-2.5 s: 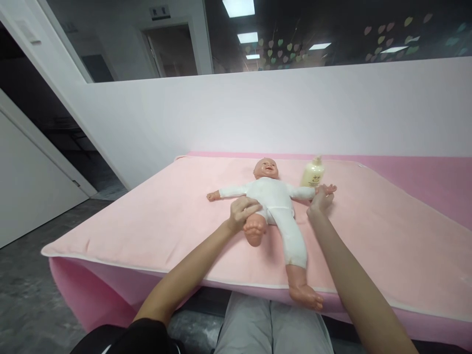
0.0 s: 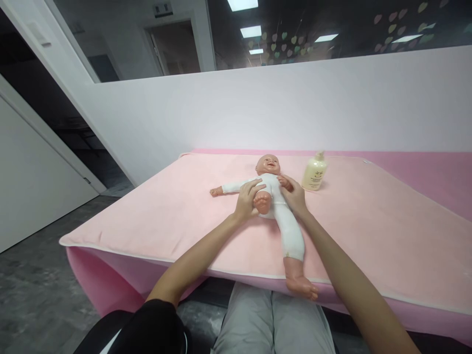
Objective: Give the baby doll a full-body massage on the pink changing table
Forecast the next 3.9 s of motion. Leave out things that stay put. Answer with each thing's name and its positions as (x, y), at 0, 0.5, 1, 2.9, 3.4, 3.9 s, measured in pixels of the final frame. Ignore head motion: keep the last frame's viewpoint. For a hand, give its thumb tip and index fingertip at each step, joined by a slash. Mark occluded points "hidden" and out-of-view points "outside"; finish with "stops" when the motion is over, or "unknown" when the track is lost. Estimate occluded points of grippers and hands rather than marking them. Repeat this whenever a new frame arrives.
left hand: (267, 202)/(265, 186) (271, 242)/(271, 229) (254, 193)/(246, 179) unknown
right hand: (282, 187)/(280, 176) (316, 185)/(314, 184) (322, 182)/(322, 180) (317, 179)/(322, 174) (281, 193)/(272, 183) (294, 182)/(296, 171)

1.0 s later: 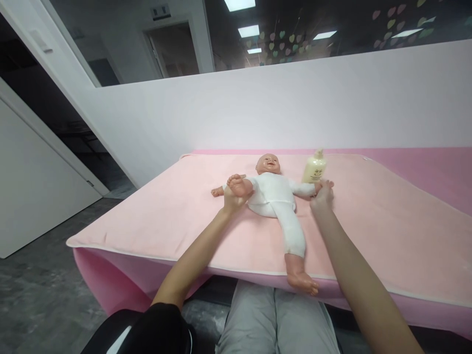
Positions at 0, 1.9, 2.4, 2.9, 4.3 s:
right hand: (322, 180)/(322, 178) (316, 177)/(322, 172) (281, 191)/(272, 182) (293, 180)/(295, 170) (318, 180)/(320, 178)

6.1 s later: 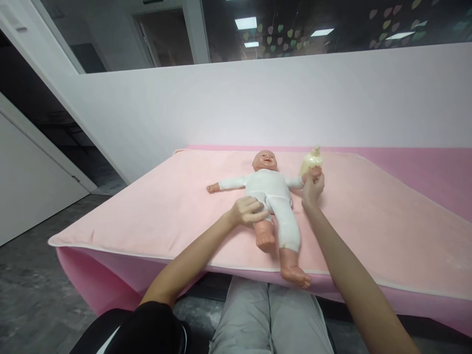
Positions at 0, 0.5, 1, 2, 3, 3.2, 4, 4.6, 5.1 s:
left hand: (267, 219)/(268, 215) (262, 195)/(258, 179) (270, 236)/(266, 220) (256, 193)/(257, 178) (274, 245)/(279, 226) (280, 245)/(286, 244) (258, 194)/(257, 184) (276, 252)/(280, 232) (257, 199)/(257, 191)
right hand: (309, 174)/(313, 169) (277, 187)/(269, 178) (300, 172)/(303, 169) (281, 189)/(272, 174) (306, 179)/(308, 178) unknown

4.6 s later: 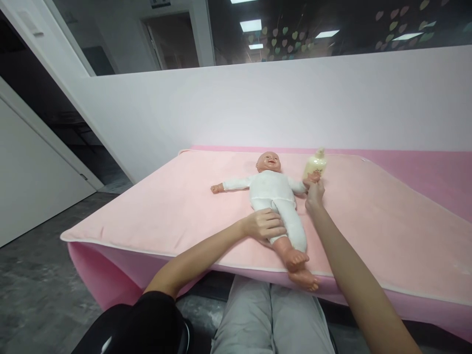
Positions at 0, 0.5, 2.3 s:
left hand: (279, 252)/(283, 233) (261, 200)/(261, 192) unknown
right hand: (304, 182)/(309, 177) (312, 180)/(325, 171) (313, 178)/(325, 171)

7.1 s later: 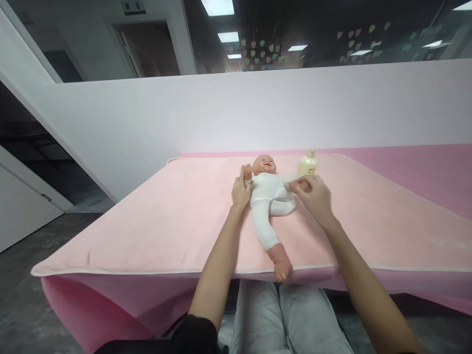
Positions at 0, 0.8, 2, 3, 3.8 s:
right hand: (295, 185)/(295, 186) (290, 198)/(294, 196) (302, 212)/(303, 208) (299, 257)/(309, 256) (305, 205)/(311, 207)

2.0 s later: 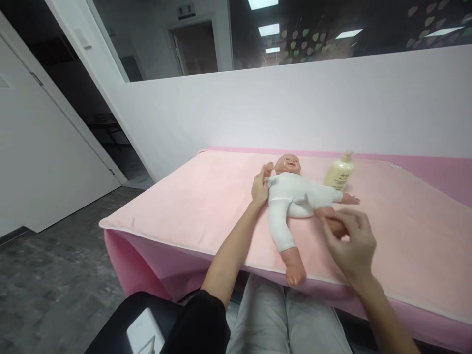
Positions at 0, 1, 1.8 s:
right hand: (324, 219)/(325, 215) (312, 265)/(325, 267) (327, 212)/(335, 215)

